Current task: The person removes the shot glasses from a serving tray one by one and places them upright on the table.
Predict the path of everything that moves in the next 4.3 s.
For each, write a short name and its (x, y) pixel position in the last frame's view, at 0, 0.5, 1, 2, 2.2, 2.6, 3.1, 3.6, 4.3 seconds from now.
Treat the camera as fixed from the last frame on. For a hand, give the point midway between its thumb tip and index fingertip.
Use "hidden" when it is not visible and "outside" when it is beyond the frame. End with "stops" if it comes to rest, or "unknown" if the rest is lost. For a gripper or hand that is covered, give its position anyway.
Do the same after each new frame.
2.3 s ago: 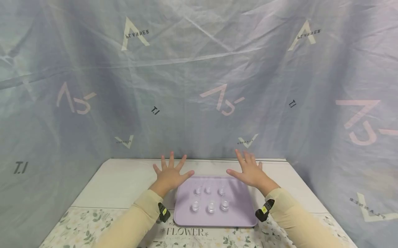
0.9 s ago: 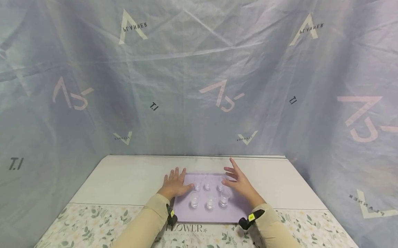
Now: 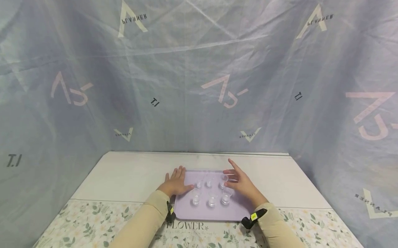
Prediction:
clear shot glass: (223, 183) (223, 183) (223, 181) (235, 177) (239, 176) (245, 175) (250, 174) (254, 175) (255, 178)
right hand: (226, 172) (226, 173) (227, 169) (238, 165) (241, 164) (247, 163) (253, 163) (257, 164) (259, 168)

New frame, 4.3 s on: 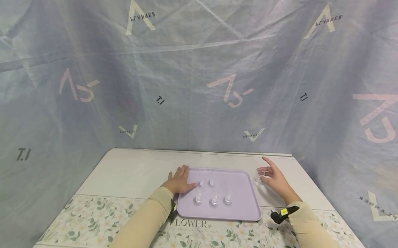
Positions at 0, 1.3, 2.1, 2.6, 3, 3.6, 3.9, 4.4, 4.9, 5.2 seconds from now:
clear shot glass: (229, 198) (229, 198) (229, 198) (229, 198) (229, 198) (229, 196) (229, 195) (232, 191) (237, 190) (245, 190)
right hand: (263, 168) (263, 167) (250, 167) (238, 176) (233, 185) (230, 189) (230, 188) (233, 184) (237, 181) (246, 180)

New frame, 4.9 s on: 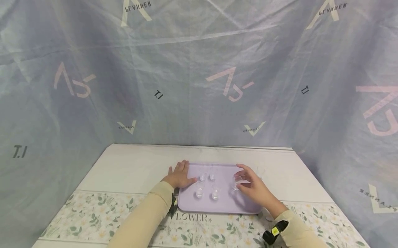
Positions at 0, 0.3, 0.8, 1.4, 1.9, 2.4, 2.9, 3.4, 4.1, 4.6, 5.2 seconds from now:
clear shot glass: (237, 185) (245, 185) (256, 183) (266, 180) (271, 178) (274, 174) (274, 174) (273, 175) stops
right hand: (237, 176) (246, 175) (257, 174) (268, 172) (274, 169) (277, 166) (277, 164) (277, 166) (277, 169) (276, 170) (277, 163)

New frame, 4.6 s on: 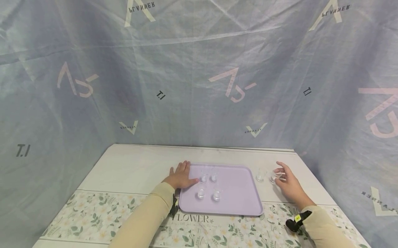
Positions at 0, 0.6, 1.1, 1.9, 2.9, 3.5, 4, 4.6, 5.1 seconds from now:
clear shot glass: (214, 176) (214, 176) (214, 176) (214, 176) (214, 175) (215, 175) (220, 176) (235, 179) (243, 180)
right hand: (278, 171) (279, 164) (264, 155) (231, 159) (216, 167) (216, 164) (222, 165) (236, 168) (245, 169)

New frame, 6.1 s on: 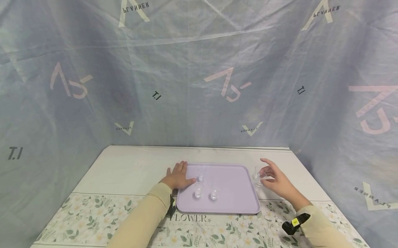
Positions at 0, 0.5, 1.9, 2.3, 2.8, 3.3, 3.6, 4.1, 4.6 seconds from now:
right hand: (261, 170) (264, 172) (264, 177) (267, 170) (251, 168) (228, 176) (217, 182) (215, 184) (216, 181)

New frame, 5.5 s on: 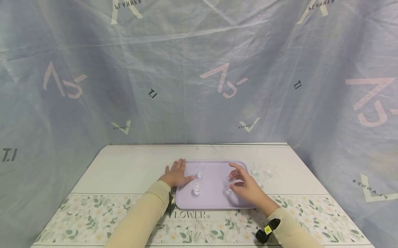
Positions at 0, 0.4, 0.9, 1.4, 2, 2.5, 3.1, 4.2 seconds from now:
clear shot glass: (229, 185) (238, 185) (249, 187) (258, 187) (270, 187) (275, 184) stops
right hand: (230, 176) (239, 177) (249, 177) (258, 176) (271, 178) (276, 175) (277, 170) (278, 172)

